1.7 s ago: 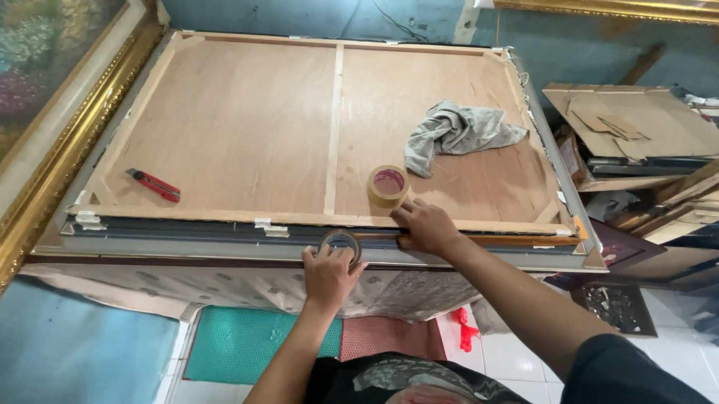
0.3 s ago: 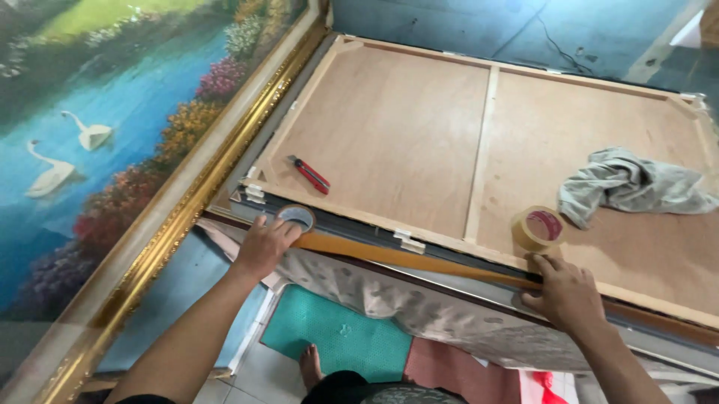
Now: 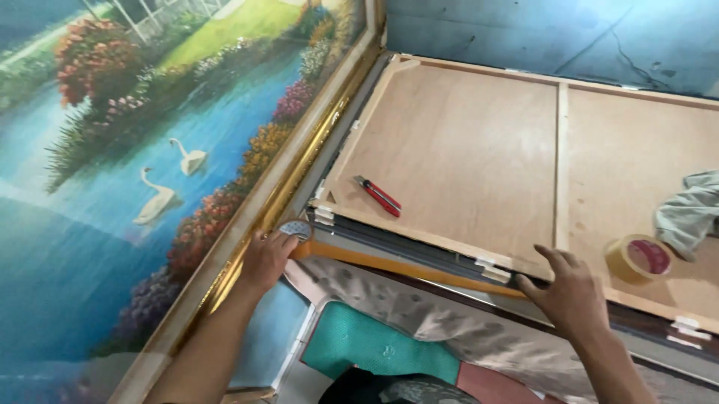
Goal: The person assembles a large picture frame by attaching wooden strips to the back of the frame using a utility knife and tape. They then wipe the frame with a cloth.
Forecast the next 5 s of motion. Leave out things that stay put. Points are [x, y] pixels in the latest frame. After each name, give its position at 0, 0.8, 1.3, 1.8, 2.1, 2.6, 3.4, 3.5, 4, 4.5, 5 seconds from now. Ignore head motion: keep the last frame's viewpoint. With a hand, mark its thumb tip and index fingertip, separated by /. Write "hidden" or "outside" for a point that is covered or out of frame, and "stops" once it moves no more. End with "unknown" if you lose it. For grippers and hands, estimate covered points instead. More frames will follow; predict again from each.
brown packing tape roll: [294, 233] [295, 228] [283, 208] stops
left hand: [290, 249]/[295, 246] [292, 248]/[281, 243] [292, 221]/[280, 216] [289, 219]/[281, 213] [289, 222]/[281, 215] [295, 221]/[287, 220] [294, 220]/[287, 219] [295, 220]/[287, 218] [294, 219]/[288, 216] [294, 220]/[289, 215] [292, 221]/[288, 206]
right hand: [517, 280]/[534, 247] [370, 248]/[386, 211] [370, 223]/[385, 207] [369, 222]/[386, 209] [372, 227]/[386, 207] [368, 248]/[377, 207] [342, 233]/[341, 203] [337, 229]/[338, 199] [322, 225]/[326, 191] [315, 219]/[326, 189] [438, 258]/[446, 219]

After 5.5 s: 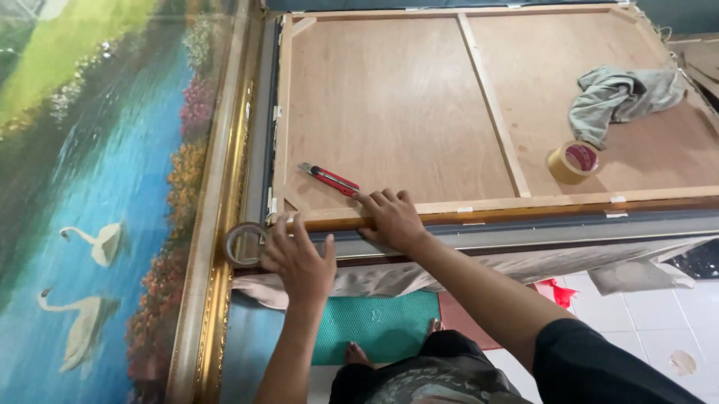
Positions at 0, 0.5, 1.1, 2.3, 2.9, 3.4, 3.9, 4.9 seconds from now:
red utility knife: [331, 180] [331, 180] [331, 180] [314, 238] [307, 224] [260, 215] [262, 217] [304, 248]
left hand: [328, 242]/[301, 217] [447, 253]/[437, 229] [420, 271]/[399, 254] [273, 254]/[268, 243] [269, 253]/[264, 240] [267, 254]/[265, 243] [270, 249]/[263, 251] [270, 247]/[260, 247]
right hand: [365, 231]/[356, 194] [499, 219]/[501, 191] [499, 200]/[486, 186] [303, 219]/[302, 231] [300, 241]/[297, 222] [272, 234]/[250, 209] [264, 236]/[259, 209] [275, 244]/[287, 253]

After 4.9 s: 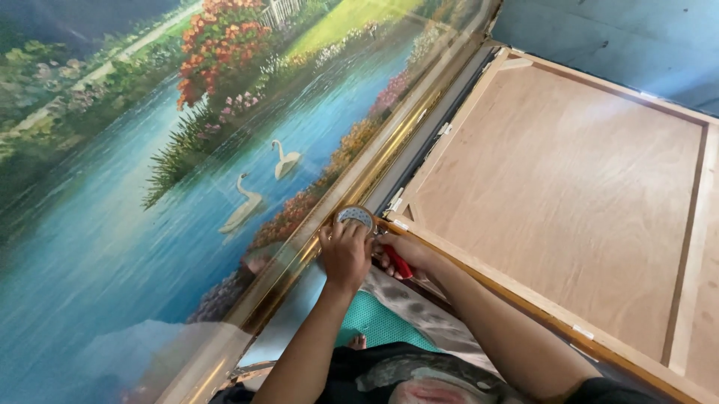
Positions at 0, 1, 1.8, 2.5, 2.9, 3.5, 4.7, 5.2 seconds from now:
brown packing tape roll: [355, 220] [354, 215] [508, 200] [505, 204] [505, 204] [505, 204] [505, 204] hidden
red utility knife: [394, 257] [405, 243] [494, 195] [420, 211] [395, 194] [393, 194] outside outside
left hand: [372, 239]/[365, 234] [373, 228]/[366, 226] [380, 254]/[373, 232] [373, 252]/[346, 226] [357, 263]/[338, 236] [358, 263]/[343, 240] [715, 283]/outside outside
right hand: [376, 239]/[379, 252] [387, 232]/[388, 234] [489, 208]/[499, 200] [416, 221]/[418, 205] [391, 207]/[394, 194] [388, 215]/[389, 194] outside outside

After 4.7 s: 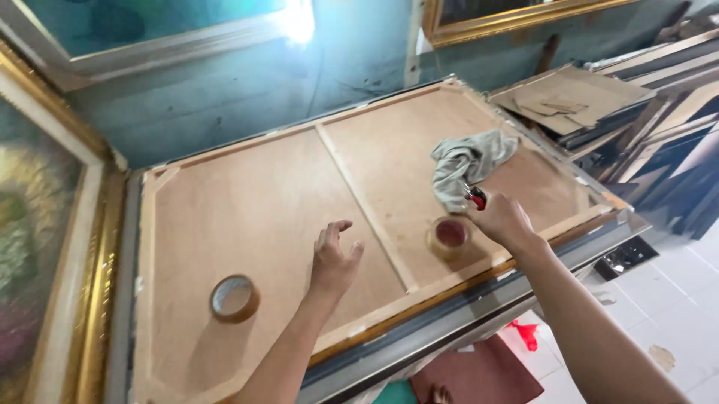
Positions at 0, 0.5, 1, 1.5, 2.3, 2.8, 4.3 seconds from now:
red utility knife: [475, 198] [636, 190] [611, 185] [577, 163] [570, 148] [567, 145] [652, 176]
large plywood-backed picture frame: [359, 202] [359, 202] [347, 178] [337, 172] [333, 158] [332, 157] [369, 180]
left hand: [358, 244]/[349, 223] [409, 151]/[400, 135] [408, 105]/[393, 91] [412, 100]/[386, 92] [417, 95]/[392, 94] [419, 94]/[395, 86] [485, 137]/[470, 130]
right hand: [466, 211]/[470, 206] [611, 196]/[624, 204] [585, 184]/[612, 194] [554, 170]/[569, 158] [546, 156]/[561, 149] [545, 153]/[561, 144] [629, 178]/[649, 179]

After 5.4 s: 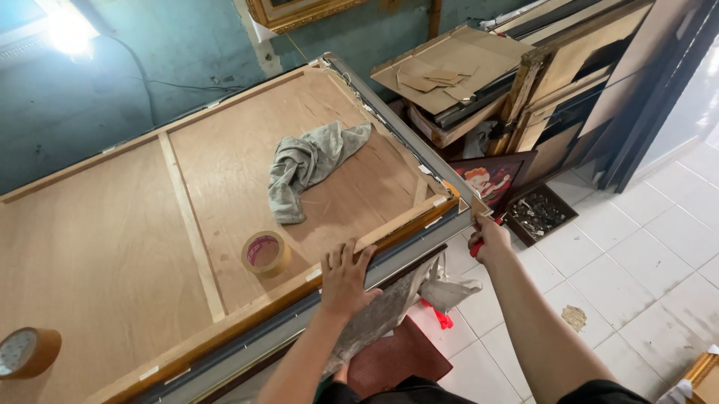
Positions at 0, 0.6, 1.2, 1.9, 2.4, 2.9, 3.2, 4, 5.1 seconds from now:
red utility knife: [476, 239] [371, 237] [208, 353] [100, 387] [80, 340] [99, 334] [96, 342] [109, 340] [109, 340]
left hand: [380, 292]/[374, 248] [318, 317]/[289, 288] outside outside outside outside outside outside [183, 239]/[174, 210]
right hand: [478, 217]/[483, 221] [353, 246]/[353, 243] [197, 374]/[176, 356] outside [47, 369]/[55, 346] [76, 357]/[75, 333] [81, 375]/[86, 347] [142, 347]/[150, 322] [280, 132]/[285, 154]

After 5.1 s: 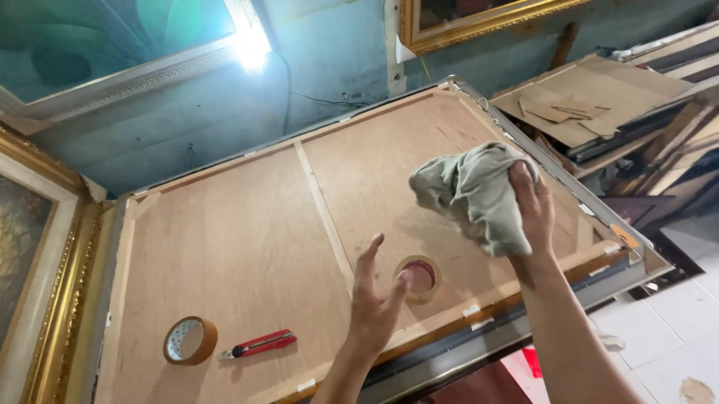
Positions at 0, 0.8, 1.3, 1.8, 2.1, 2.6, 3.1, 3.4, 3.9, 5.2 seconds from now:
grey cloth: [477, 193] [423, 388] [518, 327] [573, 316] [600, 303] [632, 273] [652, 269] [636, 269] [632, 268] [546, 329]
left hand: [408, 273]/[383, 237] outside outside [533, 314]/[534, 299] [547, 292]/[532, 278] [542, 300]/[534, 280] [546, 289]/[530, 281] [548, 287]/[532, 279] [550, 285]/[534, 278] [502, 314]/[507, 297]
right hand: [507, 168]/[495, 190] [370, 372]/[385, 361] [533, 317]/[529, 293] [570, 290]/[558, 280] [577, 288]/[573, 273] [656, 239]/[661, 232] [677, 236]/[671, 224] [637, 241]/[626, 231] [625, 233]/[618, 227] [506, 328]/[501, 318]

